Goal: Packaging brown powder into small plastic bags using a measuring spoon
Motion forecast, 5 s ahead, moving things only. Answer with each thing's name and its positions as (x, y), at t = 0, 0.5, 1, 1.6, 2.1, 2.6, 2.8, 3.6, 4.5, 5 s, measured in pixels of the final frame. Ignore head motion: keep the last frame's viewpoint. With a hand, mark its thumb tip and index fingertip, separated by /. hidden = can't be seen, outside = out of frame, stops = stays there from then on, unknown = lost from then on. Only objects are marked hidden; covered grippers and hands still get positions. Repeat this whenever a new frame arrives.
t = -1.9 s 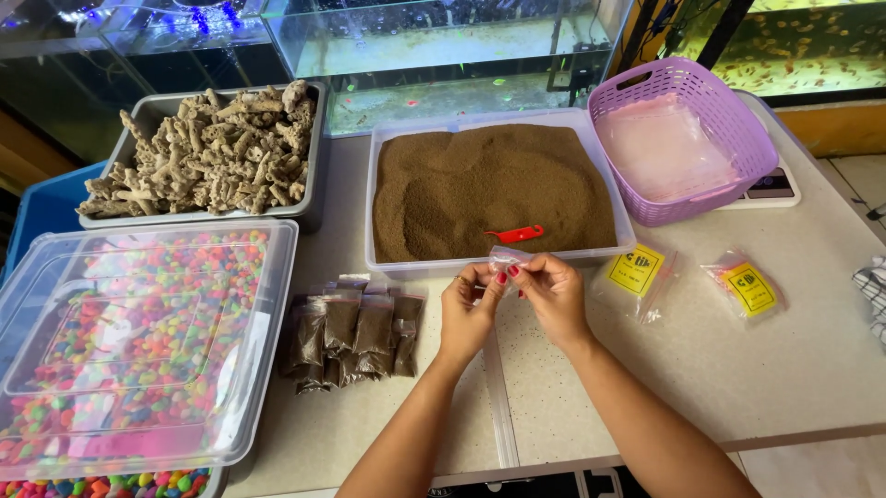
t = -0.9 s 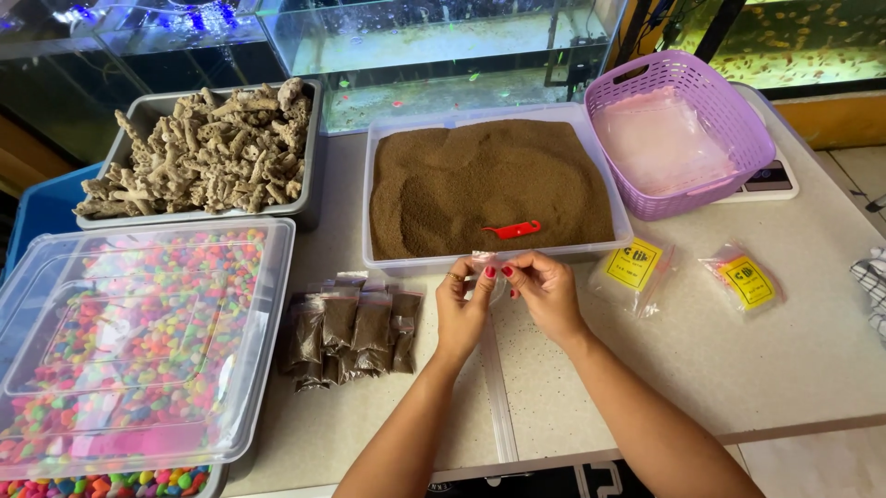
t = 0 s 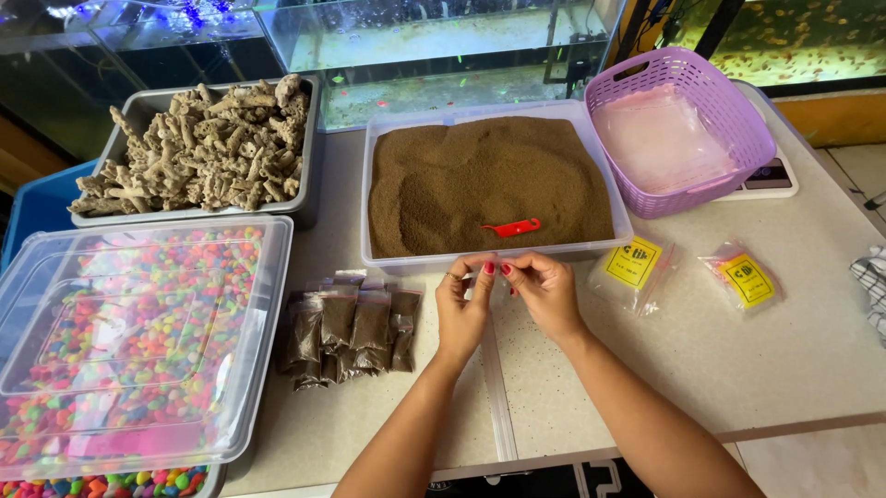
left hand: (494, 263)/(498, 256) (497, 268)/(494, 273) (502, 274)/(489, 279) (506, 266)/(503, 270) (506, 276)/(484, 282) (503, 270)/(486, 267) (526, 287)/(508, 273) (509, 273)/(505, 262) (495, 267)/(492, 265) (523, 285)/(502, 252)
right hand: (505, 267)/(502, 267) (496, 273)/(493, 267) (501, 272)/(491, 265) (503, 270)/(496, 259) (500, 270)/(493, 259) (507, 267)/(509, 271) (510, 264)/(520, 269) (505, 266)/(517, 241) (503, 269)/(505, 273) (496, 280)/(520, 281)

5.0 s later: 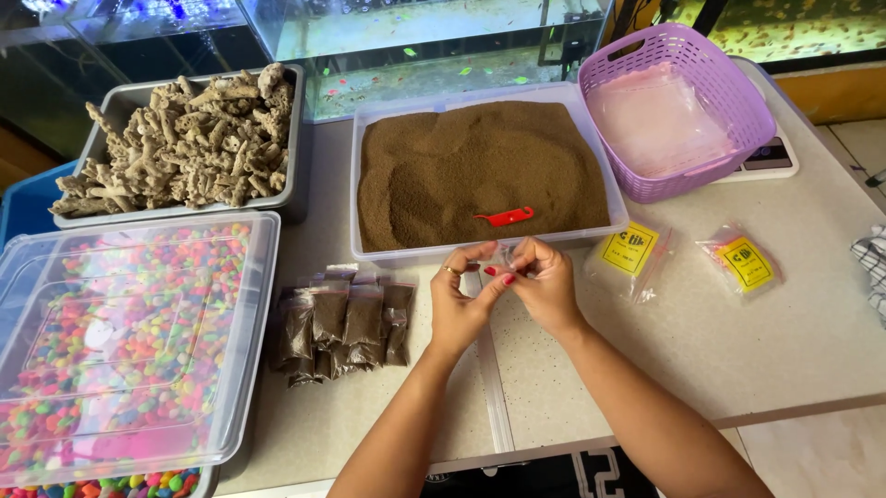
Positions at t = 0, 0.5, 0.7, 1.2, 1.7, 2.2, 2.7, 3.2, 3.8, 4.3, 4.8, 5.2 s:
small clear zip bag: (501, 259) (492, 261) (486, 260) (489, 261) (492, 263) (493, 274) (491, 273) (487, 260) (483, 260) (485, 263) stops
left hand: (515, 275)/(494, 241) (503, 264)/(490, 242) (495, 260)/(481, 233) (499, 264)/(488, 248) (496, 267)/(498, 251) (496, 266)/(487, 268) (496, 267)/(487, 269) (488, 266)/(482, 269) (479, 260)/(472, 263) (489, 268)/(486, 270) (500, 272)/(470, 250) (515, 280)/(475, 233)
right hand: (489, 269)/(513, 270) (483, 271)/(501, 268) (479, 268)/(485, 265) (486, 265)/(492, 267) (488, 265)/(494, 269) (489, 269)/(497, 273) (490, 268)/(495, 269) (487, 270)/(487, 246) (493, 262)/(483, 243) (483, 268)/(483, 241) (489, 263)/(498, 272) (487, 267)/(488, 266)

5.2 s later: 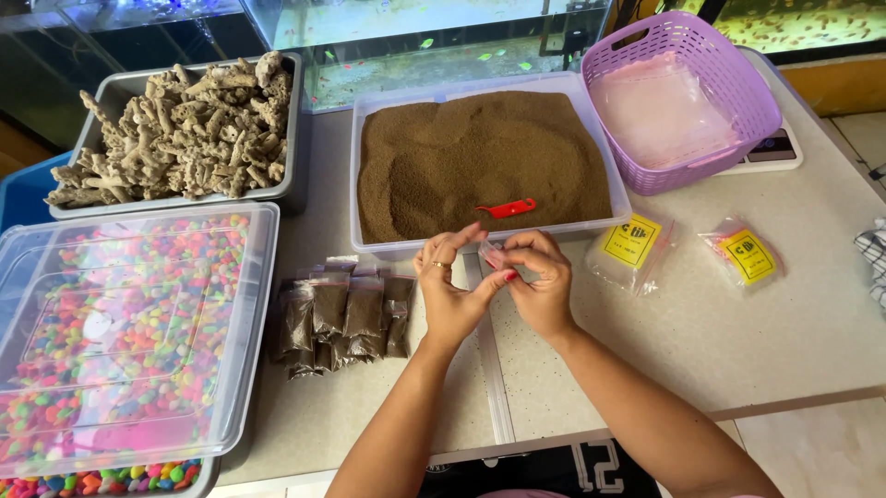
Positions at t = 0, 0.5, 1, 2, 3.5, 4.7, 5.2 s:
small clear zip bag: (491, 257) (494, 258) (451, 243) (386, 229) (446, 188) (444, 190) (415, 170)
red measuring spoon: (508, 208) (508, 208) (508, 208) (466, 198) (506, 164) (489, 163) (505, 165)
left hand: (518, 272)/(477, 225) (514, 273)/(486, 234) (473, 250)/(443, 225) (413, 232)/(369, 216) (474, 201)/(451, 173) (470, 195)/(446, 174) (438, 172)/(415, 158)
right hand: (489, 259)/(490, 258) (491, 259)/(493, 256) (521, 242)/(514, 220) (475, 187)/(468, 188) (545, 148)/(535, 145) (524, 145)/(515, 145) (537, 146)/(529, 146)

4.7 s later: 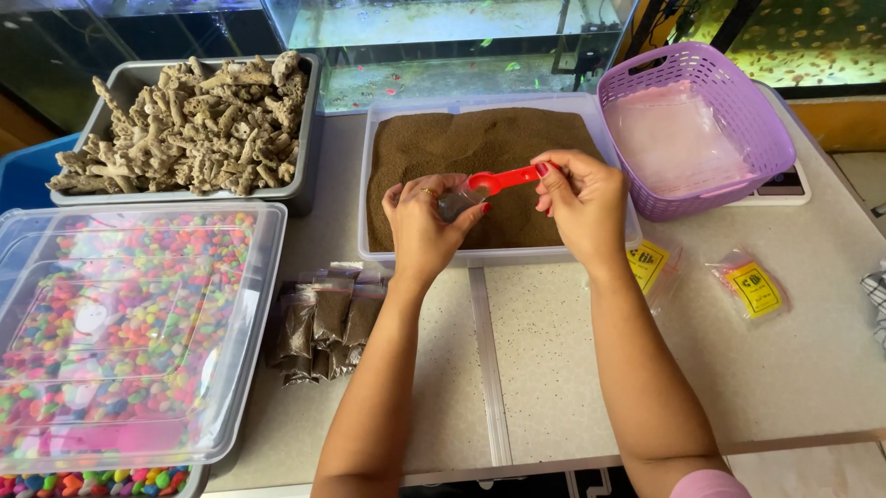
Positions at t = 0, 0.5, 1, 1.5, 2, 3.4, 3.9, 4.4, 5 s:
small clear zip bag: (458, 202) (431, 180) (434, 183) (434, 187) (444, 193) (465, 199) (435, 186) (438, 188) (444, 192)
red measuring spoon: (507, 178) (521, 181) (495, 218) (505, 199) (529, 171) (520, 171) (516, 209) (501, 216) (516, 188)
left hand: (485, 209)/(462, 187) (454, 183)/(432, 168) (459, 186)/(436, 170) (463, 192)/(437, 171) (472, 203)/(448, 177) (488, 207)/(468, 184) (461, 189)/(438, 172) (463, 194)/(441, 172) (469, 201)/(447, 178)
right hand: (543, 163)/(534, 162) (556, 165)/(547, 164) (504, 208)/(495, 210) (538, 184)/(532, 184) (573, 161)/(565, 157) (564, 158)/(551, 157) (531, 192)/(523, 191) (524, 200)/(518, 202) (555, 174)/(547, 173)

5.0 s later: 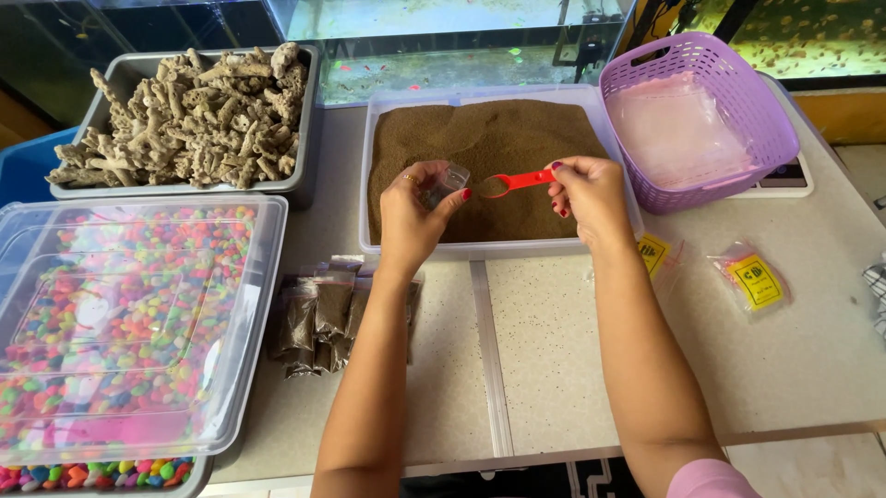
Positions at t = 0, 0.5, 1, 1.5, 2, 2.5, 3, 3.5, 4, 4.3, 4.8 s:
small clear zip bag: (446, 185) (462, 193) (472, 199) (471, 199) (460, 185) (474, 194) (482, 244) (483, 277) stops
red measuring spoon: (518, 181) (524, 167) (515, 178) (507, 178) (541, 141) (520, 219) (516, 231) stops
left hand: (471, 194)/(449, 171) (484, 205)/(465, 178) (498, 208)/(478, 178) (501, 205)/(480, 178) (484, 199)/(462, 174) (500, 208)/(478, 180) (501, 251)/(477, 225) (511, 281)/(488, 252) (476, 261)/(477, 265) stops
right hand: (557, 167)/(549, 167) (570, 155)/(562, 152) (552, 165)/(541, 165) (540, 164)/(527, 166) (588, 143)/(577, 135) (548, 227)/(535, 218) (503, 280)/(506, 229) (490, 277)/(482, 260) (493, 270)/(487, 259) (500, 265)/(500, 259) (503, 264)/(504, 265)

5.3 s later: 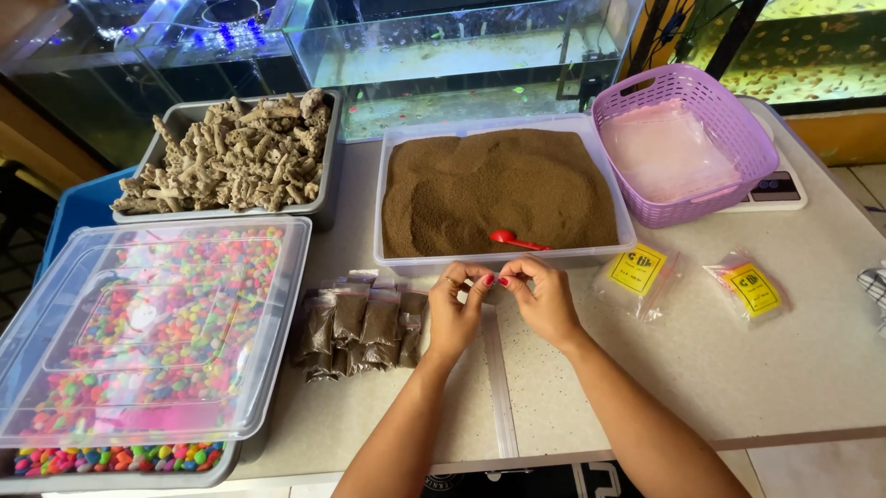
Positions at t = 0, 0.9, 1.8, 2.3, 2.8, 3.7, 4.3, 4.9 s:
small clear zip bag: (493, 290) (492, 297) (489, 298) (491, 293) (496, 279) (422, 271) (379, 305) hidden
left hand: (492, 276)/(490, 276) (488, 277)/(487, 282) (488, 279)/(490, 284) (489, 279)/(485, 282) (506, 289)/(498, 281) (418, 283)/(397, 260) (400, 320)/(381, 307) (399, 318)/(369, 292)
right hand: (501, 274)/(501, 277) (496, 280)/(496, 283) (496, 280)/(495, 286) (500, 280)/(505, 285) (505, 273)/(507, 275) (531, 250)/(531, 264) (526, 255)/(527, 265) (525, 260)/(525, 264)

